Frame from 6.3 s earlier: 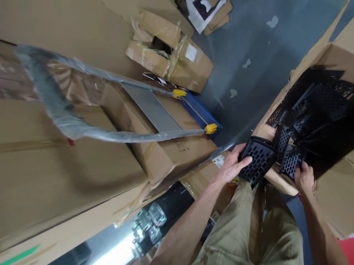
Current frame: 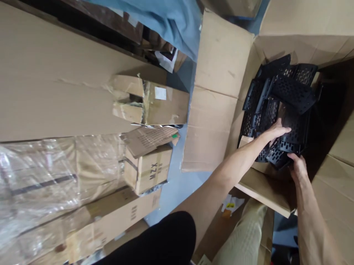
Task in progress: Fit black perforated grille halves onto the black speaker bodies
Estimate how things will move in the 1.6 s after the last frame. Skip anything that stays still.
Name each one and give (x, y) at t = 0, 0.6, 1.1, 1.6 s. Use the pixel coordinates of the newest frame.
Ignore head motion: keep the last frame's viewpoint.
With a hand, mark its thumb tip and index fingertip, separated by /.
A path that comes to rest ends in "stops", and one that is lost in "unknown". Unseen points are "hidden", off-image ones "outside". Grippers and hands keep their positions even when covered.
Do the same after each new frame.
stack of black perforated grilles: (281, 152) (265, 165) (254, 170) (238, 174)
black perforated grille half: hidden (280, 122) (279, 123) (279, 139)
left hand: (291, 131)/(286, 122) (264, 160)/(263, 161) (256, 170)/(260, 158) (238, 171)/(243, 162)
right hand: (288, 154)/(291, 150) (266, 170)/(268, 164) (284, 122)/(304, 124) (286, 137)/(292, 135)

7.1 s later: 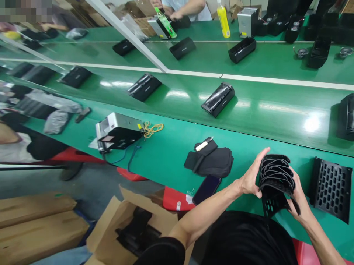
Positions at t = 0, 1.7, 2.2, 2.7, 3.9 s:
stack of black perforated grilles: (275, 180) (285, 171) hidden hidden hidden
left hand: (259, 203)/(266, 148) (266, 158)/(264, 154) (178, 221)/(183, 218) outside (125, 251)/(127, 251)
right hand: (279, 189)/(286, 167) (297, 171)/(312, 158) unknown

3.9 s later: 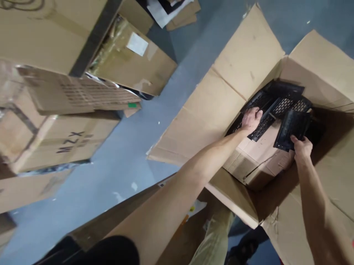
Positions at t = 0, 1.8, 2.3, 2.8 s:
stack of black perforated grilles: (292, 130) (299, 204) hidden hidden
black perforated grille half: (263, 124) (307, 150) hidden hidden
left hand: (267, 114)/(264, 109) (295, 147)/(297, 142) unknown
right hand: (295, 135)/(299, 136) (301, 217)/(291, 207) unknown

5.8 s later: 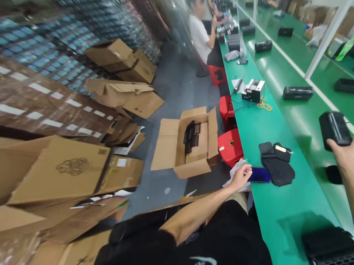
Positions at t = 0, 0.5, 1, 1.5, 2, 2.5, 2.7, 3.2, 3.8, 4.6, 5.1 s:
black perforated grille half: hidden hidden hidden (307, 221) (276, 211) (271, 210) (271, 210) (275, 224) (277, 219) (305, 221) (309, 224)
black mesh fabric sheet: hidden hidden hidden hidden (278, 169) (273, 165) (278, 175) (276, 223) (278, 219) (303, 221) (306, 224)
black speaker body: (335, 130) (327, 138) stops
left hand: (252, 172)/(252, 168) (255, 158)/(257, 158) (310, 220)/(309, 218) (292, 185)/(288, 198) (267, 160)/(266, 156) (271, 153)/(269, 155) (274, 164)/(270, 161) (269, 207)/(272, 204) (278, 204)/(277, 200) (306, 195)/(302, 191) (307, 195)/(304, 194)
right hand: (329, 141)/(351, 142) (300, 141)/(314, 144) outside (302, 251)/(296, 252) (272, 197)/(271, 203) (286, 170)/(273, 167) (280, 183)/(280, 185) (287, 234)/(284, 244) (291, 237)/(289, 246) (326, 249)/(320, 257) (329, 254)/(325, 263)

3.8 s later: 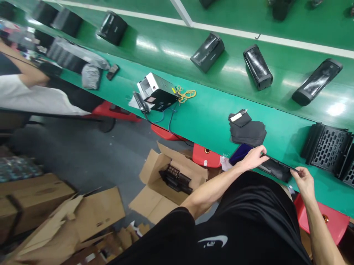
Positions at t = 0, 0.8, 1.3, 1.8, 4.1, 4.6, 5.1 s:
black perforated grille half: (275, 169) (282, 170) (285, 170) (287, 170) (249, 119) (252, 132) (255, 150)
black mesh fabric sheet: (275, 166) (283, 168) (286, 168) (287, 168) (252, 120) (256, 131) hidden
black speaker body: (317, 82) (317, 82) (317, 82) (317, 82) (339, 87) (323, 103) (306, 119)
left hand: (267, 158)/(265, 156) (268, 152)/(266, 146) (269, 150)/(269, 146) (272, 153)/(270, 146) (226, 113)/(260, 102) (232, 117)/(269, 114) (252, 138)/(282, 135)
right hand: (290, 168)/(295, 170) (307, 172)/(310, 170) (310, 174)/(314, 171) (309, 173)/(312, 171) (344, 65)/(347, 75) unknown

